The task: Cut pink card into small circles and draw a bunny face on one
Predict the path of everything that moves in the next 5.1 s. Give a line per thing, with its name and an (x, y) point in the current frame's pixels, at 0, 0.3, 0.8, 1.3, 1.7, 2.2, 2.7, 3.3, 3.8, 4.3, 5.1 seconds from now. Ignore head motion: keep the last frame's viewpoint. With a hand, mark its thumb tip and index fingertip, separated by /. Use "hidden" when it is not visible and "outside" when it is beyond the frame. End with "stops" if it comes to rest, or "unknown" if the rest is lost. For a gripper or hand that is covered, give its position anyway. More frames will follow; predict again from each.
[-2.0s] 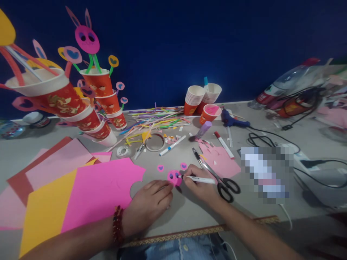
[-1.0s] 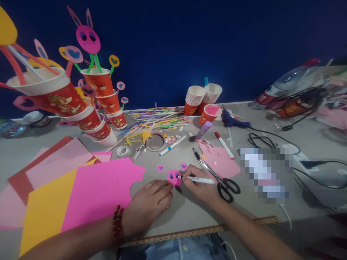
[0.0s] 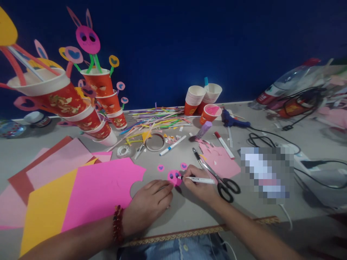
white marker with black cap: (198, 180) (199, 180) (198, 180) (199, 180) (199, 180) (199, 179) (199, 179) (199, 179) (199, 179) (200, 179) (205, 175)
right hand: (186, 178)/(188, 183) (186, 178)/(188, 183) (186, 177)/(188, 183) (187, 177)/(188, 183) (187, 177)/(189, 183) (188, 177)/(189, 183) (188, 177)/(190, 183) (188, 177)/(190, 183) (188, 177)/(189, 182) (189, 176)/(190, 182) (190, 170)/(192, 174)

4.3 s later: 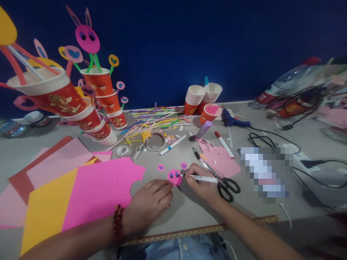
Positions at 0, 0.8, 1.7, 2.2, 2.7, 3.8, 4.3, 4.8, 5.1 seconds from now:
white marker with black cap: (200, 178) (206, 175) (214, 189) (200, 203) (200, 204) (225, 221) (173, 134) (177, 135) (177, 135)
left hand: (168, 202)/(172, 196) (170, 203)/(173, 196) (175, 196)/(169, 201) (182, 212)/(172, 210) (184, 213)/(168, 206) (197, 205)/(185, 210) (166, 136)/(161, 138) (168, 160)/(168, 157) (177, 204)/(185, 191)
right hand: (189, 175)/(191, 182) (190, 169)/(192, 173) (190, 191)/(192, 194) (184, 210)/(184, 209) (189, 197)/(192, 219) (202, 200)/(186, 206) (210, 182)/(209, 197) (209, 185)/(211, 200) (224, 190)/(223, 192)

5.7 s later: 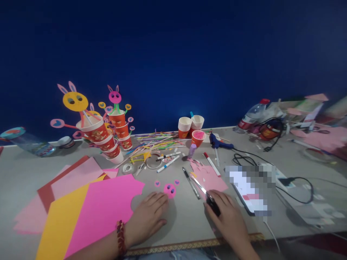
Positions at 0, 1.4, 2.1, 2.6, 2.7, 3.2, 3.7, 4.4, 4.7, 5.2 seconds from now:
white marker with black cap: (170, 155) (169, 153) (167, 148) stops
pink bunny face circle: (170, 191) (163, 168) stops
small pink circle with blue heart: (157, 183) (157, 183) (158, 184) (153, 170) stops
small pink circle with blue heart: (177, 182) (177, 182) (176, 183) (172, 169) stops
black-handled scissors: (207, 195) (187, 212) (192, 198) stops
light pink card with cut edge: (209, 178) (209, 178) (209, 178) (209, 178) (209, 178) (209, 178) (209, 178) (208, 179) (206, 177) (221, 170)
white marker with blue cap: (169, 164) (170, 157) (167, 152) stops
left hand: (165, 222)/(170, 205) (158, 163)/(158, 162) (151, 194)/(158, 187) (151, 181)/(155, 173) (151, 179)/(155, 171) (152, 182)/(156, 175) (176, 199)/(177, 199) (194, 200)/(200, 186) (193, 200)/(197, 184) (191, 180)/(192, 167)
right hand: (208, 202)/(207, 193) (193, 221)/(185, 213) (181, 198)/(175, 186) (173, 184)/(170, 174) (172, 182)/(170, 172) (188, 185)/(181, 180) (206, 196)/(202, 193) (221, 188)/(222, 185) (219, 183)/(221, 185) (241, 180)/(236, 178)

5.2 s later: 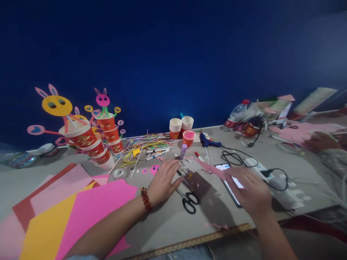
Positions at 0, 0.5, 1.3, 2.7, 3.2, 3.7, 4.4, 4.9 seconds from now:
light pink card with cut edge: (210, 168) (178, 173) (146, 164) (135, 159) (139, 159) (139, 160) (123, 160) (142, 205)
white marker with blue cap: (158, 155) (158, 155) (158, 155) (158, 155) (158, 155) (154, 155) (148, 155) (147, 157)
left hand: (183, 180)/(184, 167) (167, 170)/(170, 173) (137, 171)/(138, 180) (128, 169)/(127, 176) (131, 168)/(131, 175) (129, 168)/(129, 176) (113, 165)/(113, 172) (136, 167)/(137, 169)
right hand: (228, 176)/(224, 174) (198, 170)/(195, 167) (190, 170)/(188, 168) unknown

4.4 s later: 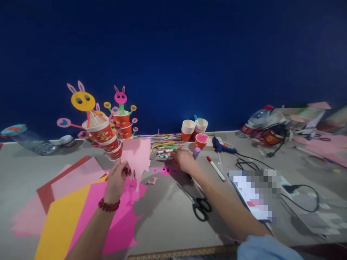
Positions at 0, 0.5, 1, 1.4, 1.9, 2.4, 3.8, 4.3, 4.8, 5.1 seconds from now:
white marker with black cap: (168, 150) (168, 150) (168, 150) (168, 150) (168, 150) (168, 150) (167, 143) (170, 143) (171, 147) (171, 153)
light pink card with cut edge: (136, 157) (153, 204) stops
white marker with blue cap: (165, 155) (165, 157) (166, 167) (169, 172) (170, 179) (161, 160) (162, 161) (162, 160) (166, 160) (166, 162)
left hand: (127, 161)/(127, 168) (147, 165)/(147, 167) (154, 167)/(154, 166) (157, 171)/(159, 172) (158, 177)/(158, 178) (151, 161)/(151, 162) (159, 148)/(160, 149) (160, 146)/(161, 146) (163, 152)/(164, 150) (162, 163)/(163, 162)
right hand: (174, 160)/(172, 158) (174, 162)/(171, 158) (175, 169)/(172, 167) (176, 174)/(171, 172) (173, 180)/(170, 178) (179, 159)/(175, 156) (167, 158)/(166, 156) (169, 158)/(169, 158) (172, 161)/(170, 160) (172, 167)/(170, 163)

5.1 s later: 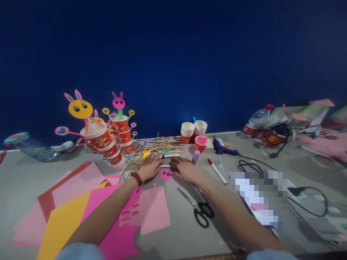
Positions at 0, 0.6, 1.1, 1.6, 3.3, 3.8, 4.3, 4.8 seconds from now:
white marker with black cap: (170, 156) (167, 158) (167, 158) (172, 159) hidden hidden hidden (163, 158)
white marker with blue cap: (165, 166) (154, 167) stops
purple glue stick: (195, 157) (195, 157) (195, 157) (196, 159) hidden (184, 149) (179, 150) (177, 152)
left hand: (161, 167)/(162, 166) (172, 178)/(178, 175) (171, 184)/(173, 184) (167, 160)/(167, 161) (178, 158)/(182, 158) (175, 162)/(181, 162) (177, 154)/(175, 146) (181, 176)/(189, 176)
right hand: (172, 171)/(170, 166) (177, 167)/(171, 165) (177, 169)/(174, 168) (192, 165)/(195, 166) unknown

